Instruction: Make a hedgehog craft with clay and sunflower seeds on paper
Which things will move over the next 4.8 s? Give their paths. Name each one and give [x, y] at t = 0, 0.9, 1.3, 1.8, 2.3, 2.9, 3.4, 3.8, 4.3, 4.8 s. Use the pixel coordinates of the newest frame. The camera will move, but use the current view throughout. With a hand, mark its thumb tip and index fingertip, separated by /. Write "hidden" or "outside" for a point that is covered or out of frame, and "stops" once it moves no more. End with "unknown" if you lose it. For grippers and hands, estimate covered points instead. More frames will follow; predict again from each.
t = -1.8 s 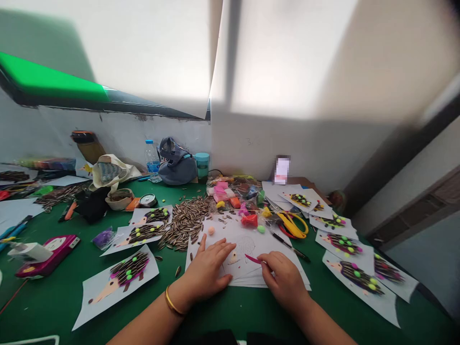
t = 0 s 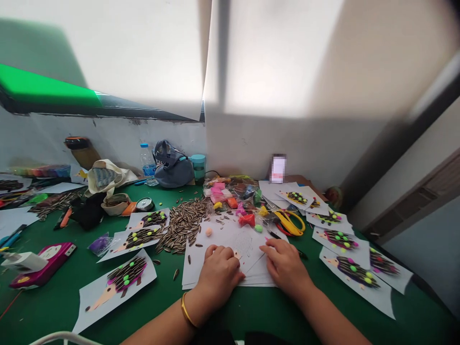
left hand: [241, 275]/[238, 271] [232, 272]/[231, 250] [232, 281]/[231, 246] stops
right hand: [271, 257]/[261, 248] [257, 271]/[250, 271] [243, 280]/[231, 271] [246, 278]/[234, 272] [245, 282]/[232, 273] [253, 271]/[239, 262] [247, 262]/[234, 260] stops

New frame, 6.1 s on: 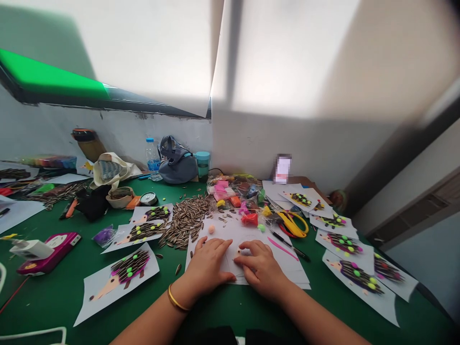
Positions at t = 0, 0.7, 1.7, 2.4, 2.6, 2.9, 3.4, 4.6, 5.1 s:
bag of red clay: [249, 219] [249, 219] [249, 219] [249, 219] [249, 219] [249, 219] [249, 219] [255, 233] [243, 247]
left hand: [233, 281]/[234, 242] [233, 280]/[233, 242] [234, 280]/[233, 242] [235, 277]/[233, 243] [234, 267]/[233, 245] [237, 264]/[241, 260] [247, 264]/[245, 268] [243, 263]/[243, 268] [235, 239]/[236, 245]
right hand: [248, 266]/[234, 262] [249, 263]/[236, 259] [251, 270]/[242, 269] [253, 266]/[247, 268] [255, 265]/[247, 266] [259, 256]/[251, 255] [259, 240]/[251, 237] [257, 236]/[253, 232] [246, 251]/[242, 247]

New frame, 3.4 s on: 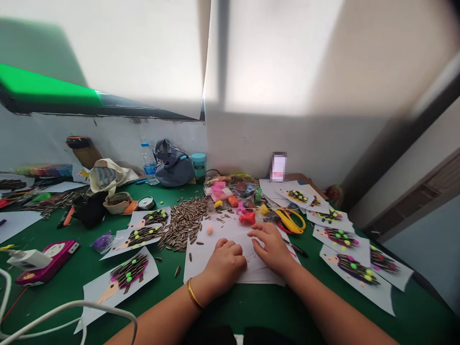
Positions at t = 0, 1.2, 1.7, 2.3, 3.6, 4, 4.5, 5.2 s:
bag of red clay: [247, 218] [252, 232] [240, 246] [241, 246] [241, 243] [246, 248] [242, 239] [247, 218]
left hand: [245, 263]/[243, 268] [241, 262]/[241, 267] [232, 239]/[233, 245] [233, 240]/[236, 243] [231, 246]/[240, 240] [241, 253]/[247, 242] [236, 250]/[237, 236] [218, 235]/[218, 243]
right hand: [256, 239]/[248, 236] [254, 235]/[250, 232] [243, 250]/[239, 247] [244, 248]/[241, 246] [244, 246]/[243, 248] [246, 247]/[246, 251] [245, 242]/[242, 242] [265, 235]/[257, 228]

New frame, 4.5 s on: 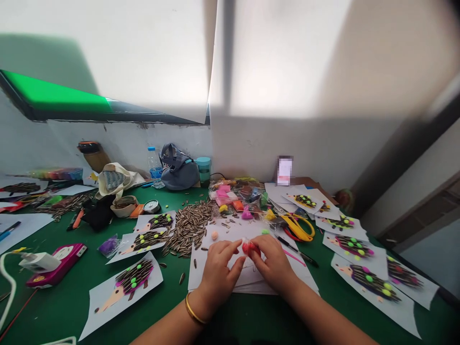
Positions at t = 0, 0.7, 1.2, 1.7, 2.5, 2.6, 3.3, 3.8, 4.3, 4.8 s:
bag of red clay: [249, 246] [254, 224] stops
left hand: [243, 258]/[244, 243] [225, 242]/[225, 249] [225, 268]/[236, 266] [226, 272]/[237, 271] [230, 273]/[240, 272] [230, 274]/[240, 272] [231, 275]/[239, 276] [230, 275]/[238, 274] stops
right hand: [252, 250]/[249, 249] [273, 242]/[264, 234] [263, 269]/[250, 264] [250, 283]/[237, 272] [253, 279]/[244, 277] [253, 279]/[244, 278] [253, 279]/[244, 277] [251, 281]/[238, 271] [250, 281]/[238, 273] [254, 274]/[243, 258]

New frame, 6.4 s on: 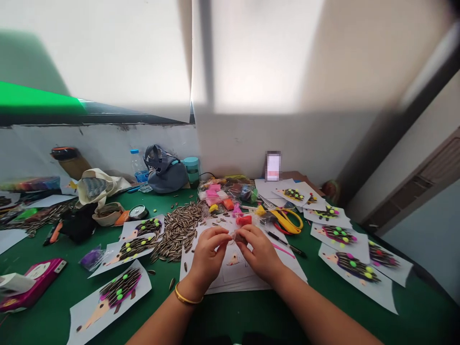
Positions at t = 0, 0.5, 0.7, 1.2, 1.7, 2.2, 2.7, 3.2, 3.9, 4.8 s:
right hand: [240, 242]/[235, 235] [239, 245]/[234, 233] [237, 248]/[233, 234] [237, 248]/[233, 246] stops

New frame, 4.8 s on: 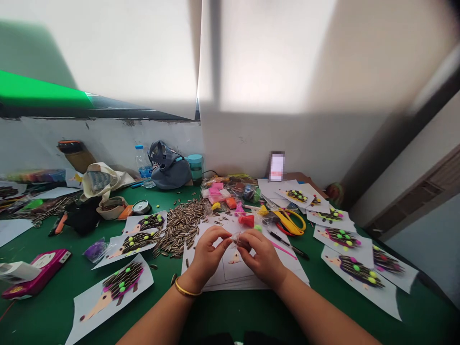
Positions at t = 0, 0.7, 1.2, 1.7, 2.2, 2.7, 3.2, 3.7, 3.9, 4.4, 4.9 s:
clear bag of brown clay: [239, 241] [240, 240] [240, 241] [238, 241] [240, 240] [239, 239] [240, 240] [240, 239] [243, 237] [257, 224] [269, 221]
left hand: [231, 239]/[231, 238] [228, 235]/[227, 237] [233, 242]/[237, 239] [227, 235]/[226, 240] [232, 240]/[235, 237] [231, 239]/[232, 238] [228, 237]/[232, 234] [229, 238]/[223, 247] [228, 236]/[224, 243] [226, 236]/[225, 241] [230, 239]/[227, 240]
right hand: [242, 248]/[237, 241] [243, 245]/[239, 240] [241, 248]/[236, 244] [241, 248]/[237, 241] [241, 247]/[237, 242] [242, 247]/[238, 241] [242, 247]/[238, 241] [242, 246]/[238, 239] [244, 243]/[241, 241] [257, 230]/[253, 224] [266, 222]/[265, 220]

